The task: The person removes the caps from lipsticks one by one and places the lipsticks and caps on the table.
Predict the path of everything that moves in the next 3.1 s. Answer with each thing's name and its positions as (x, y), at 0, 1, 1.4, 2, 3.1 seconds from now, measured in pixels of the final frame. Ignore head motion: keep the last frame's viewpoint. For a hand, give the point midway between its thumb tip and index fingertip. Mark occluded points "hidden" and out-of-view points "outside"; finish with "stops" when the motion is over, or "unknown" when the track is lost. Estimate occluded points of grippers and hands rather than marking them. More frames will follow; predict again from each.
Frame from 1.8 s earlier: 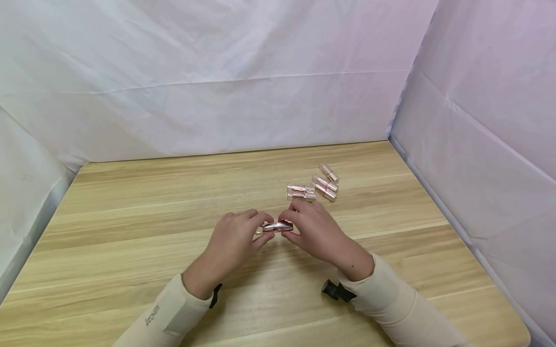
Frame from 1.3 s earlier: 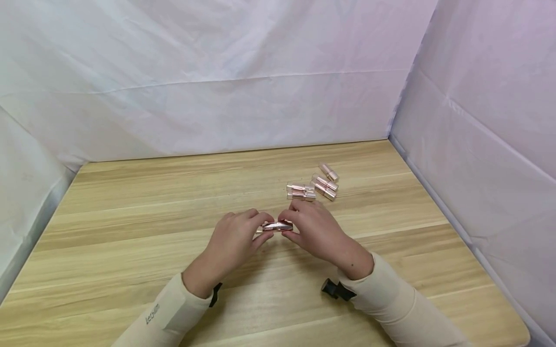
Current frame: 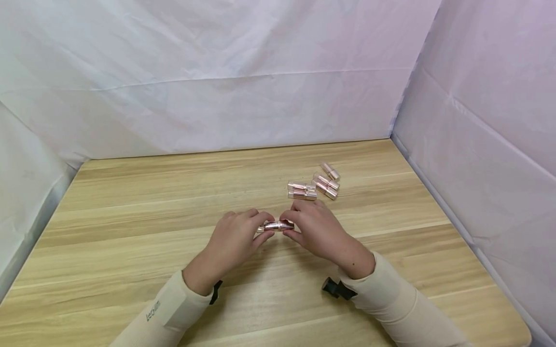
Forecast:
rose-gold lipstick tube: (282, 226) (283, 227) (283, 226) (284, 227) (295, 213)
clear lipstick cap: (268, 227) (269, 228) (269, 227) (268, 228) (258, 218)
left hand: (273, 230) (273, 232) (273, 231) (271, 231) (258, 222)
right hand: (282, 231) (284, 234) (284, 234) (285, 233) (294, 222)

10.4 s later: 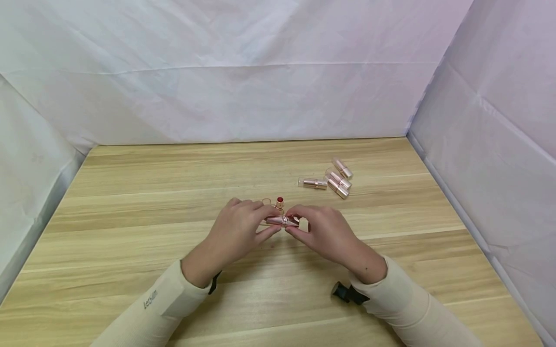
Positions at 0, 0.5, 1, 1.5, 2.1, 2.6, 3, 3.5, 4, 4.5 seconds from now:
left hand: (279, 224) (276, 225) (271, 223) (268, 224) stops

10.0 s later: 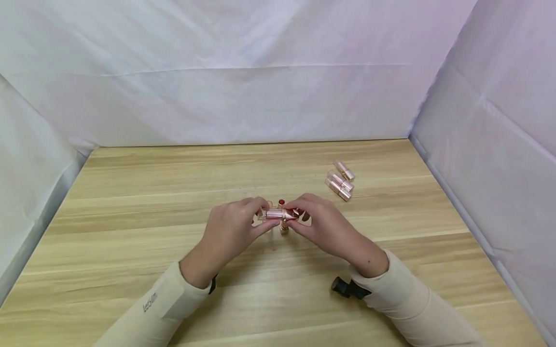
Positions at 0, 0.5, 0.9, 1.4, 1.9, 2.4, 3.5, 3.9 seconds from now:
right hand: (283, 219) (284, 220) (285, 219) (285, 220) (286, 220) (290, 217) (294, 223) (294, 225)

